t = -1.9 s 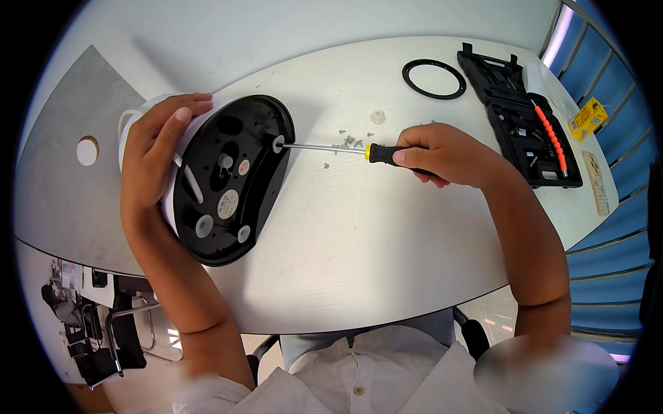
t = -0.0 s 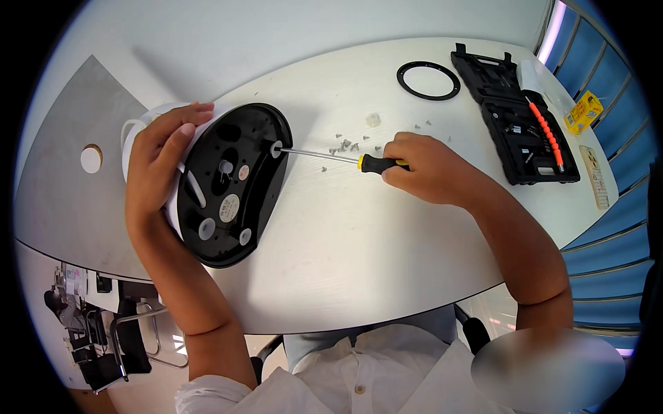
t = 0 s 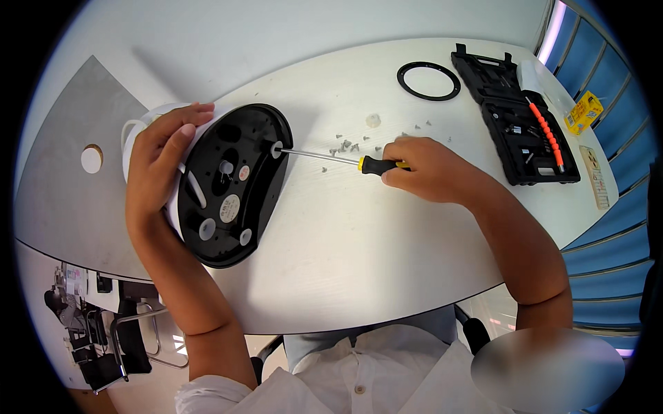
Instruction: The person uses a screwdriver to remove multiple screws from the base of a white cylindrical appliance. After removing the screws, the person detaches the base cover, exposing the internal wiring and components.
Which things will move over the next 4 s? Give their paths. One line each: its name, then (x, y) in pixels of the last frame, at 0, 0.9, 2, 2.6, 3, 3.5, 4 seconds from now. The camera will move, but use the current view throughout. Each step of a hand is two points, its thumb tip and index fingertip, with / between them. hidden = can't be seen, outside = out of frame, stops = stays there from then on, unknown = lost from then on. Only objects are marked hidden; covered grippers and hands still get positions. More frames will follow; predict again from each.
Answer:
right hand: (390, 180)/(400, 176) (390, 183)/(397, 174) (396, 185)/(400, 170) (399, 181)/(402, 167) (397, 179)/(399, 162) stops

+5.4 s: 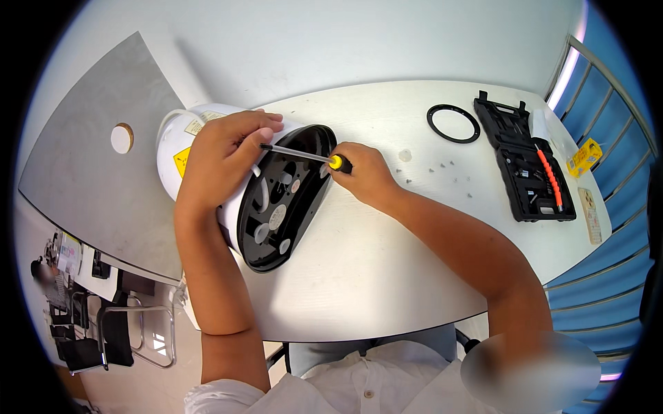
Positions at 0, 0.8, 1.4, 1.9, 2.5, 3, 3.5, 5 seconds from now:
black and yellow screwdriver: (334, 161) (422, 130) (435, 121) (371, 245) (371, 244) (365, 269) (371, 267) (391, 239)
translucent rubber suction foot: (325, 170) (383, 158) (423, 152) stops
left hand: (268, 131)/(275, 127) (266, 130)/(273, 127) (268, 131)/(276, 126) (269, 127)/(277, 125) (269, 126)/(276, 123) (270, 124)/(276, 121) (275, 114)/(277, 118) (287, 105)/(282, 112)
right hand: (334, 172)/(332, 162) (429, 142)/(431, 136) (435, 154)/(426, 142) (398, 262)/(383, 240) (403, 262)/(388, 242) (389, 289)/(388, 269) (407, 281)/(398, 266) (427, 262)/(416, 237)

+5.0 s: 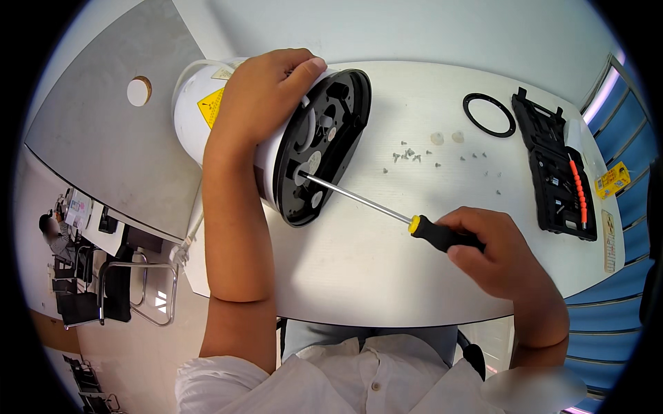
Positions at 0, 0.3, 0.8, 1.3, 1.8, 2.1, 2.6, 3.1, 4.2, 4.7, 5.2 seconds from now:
black and yellow screwdriver: (412, 224) (413, 225) (415, 225) (415, 222) (420, 213) stops
right hand: (447, 255)/(440, 225) (453, 259)/(436, 236) (453, 256)/(443, 226) (447, 253)/(447, 222) (451, 241)/(460, 216) (449, 240)/(459, 219) (448, 238)/(451, 211) (442, 241)/(446, 216) (444, 233)/(439, 207) (435, 238)/(433, 213) (441, 234)/(441, 213)

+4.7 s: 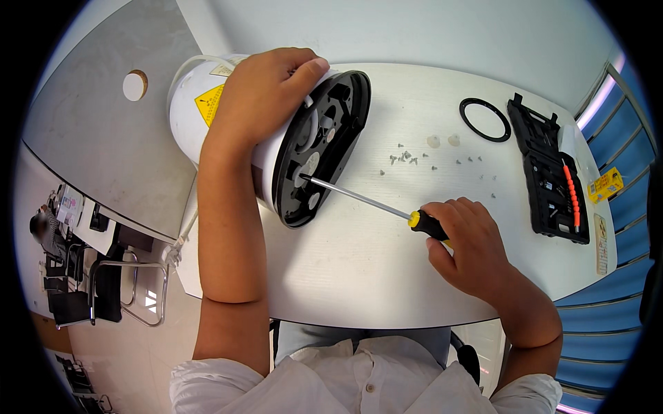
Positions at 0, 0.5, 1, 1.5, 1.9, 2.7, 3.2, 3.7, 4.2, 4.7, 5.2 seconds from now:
black and yellow screwdriver: (412, 218) (415, 216) (437, 207) (325, 151) (430, 124) (463, 96) (417, 211) (401, 219) (395, 230) (390, 232) (391, 238)
white cylindrical appliance with black base: (264, 131) (264, 131) (264, 132) (259, 129) (258, 130) (258, 128) (264, 134) (275, 135) stops
translucent rubber suction foot: (300, 176) (300, 176) (300, 176) (304, 176) (396, 145) (434, 142) stops
right hand: (431, 241)/(430, 216) (438, 236)/(438, 216) (425, 227)/(437, 215) (311, 174)/(318, 162) (406, 145)/(410, 145) (465, 116)/(467, 108) (445, 229)/(426, 217) (432, 236)/(419, 224) (423, 253)/(417, 234) (419, 249)/(413, 232) (417, 253)/(422, 260)

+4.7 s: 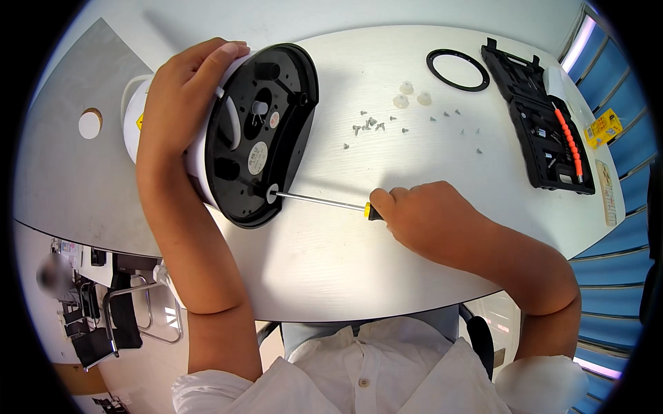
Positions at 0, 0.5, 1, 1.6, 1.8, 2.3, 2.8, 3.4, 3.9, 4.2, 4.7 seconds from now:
white cylindrical appliance with black base: (215, 131) (215, 134) (208, 137) (204, 139) stops
left hand: (228, 46)/(241, 56) (230, 47)/(241, 60) (227, 48)/(236, 65) (230, 50)/(233, 63) (229, 50)/(230, 67) (229, 50)/(232, 62) stops
right hand: (401, 224)/(391, 206) (396, 231)/(405, 237) (389, 236)/(393, 222) (394, 232)/(397, 215) (391, 233)/(401, 232) (388, 232)/(400, 215) (388, 234)/(402, 218) (395, 235)/(405, 214) (399, 228)/(404, 210) stops

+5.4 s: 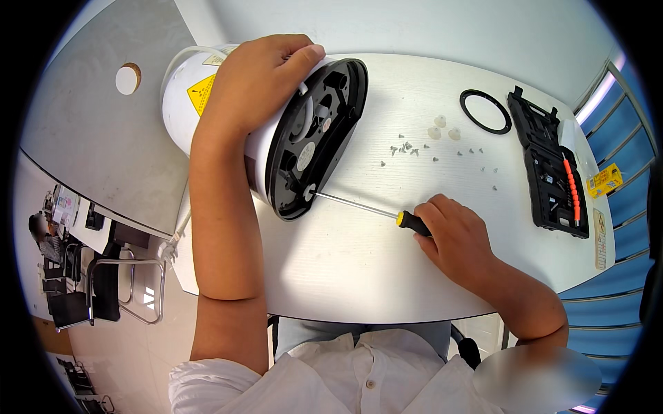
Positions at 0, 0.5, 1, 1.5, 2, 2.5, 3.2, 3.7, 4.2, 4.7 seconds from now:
black and yellow screwdriver: (399, 217) (399, 218) (397, 224) (407, 224) (479, 158) (489, 162) (484, 158) (520, 120) (511, 119) (486, 141)
white cylindrical appliance with black base: (262, 124) (262, 123) (261, 125) (262, 126) (267, 107) stops
translucent rubber suction foot: (310, 191) (310, 191) (310, 191) (313, 197) (397, 121) (416, 146) (408, 143) (424, 136) (426, 130) (427, 124)
left hand: (315, 52)/(309, 60) (317, 52)/(310, 59) (315, 51)/(307, 60) (315, 49)/(308, 60) (326, 43)/(324, 20) (398, 161)/(407, 133) (393, 150)/(394, 136) (415, 142)/(406, 134) (405, 119)/(411, 113) (289, 38)/(293, 18)
right hand: (422, 239)/(423, 220) (421, 240)/(424, 219) (419, 242)/(421, 224) (432, 239)/(436, 226) (499, 178)/(495, 165) (508, 175)/(500, 161) (502, 173)/(498, 158) (527, 140)/(530, 132) (521, 139)/(523, 129) (498, 153)/(497, 141)

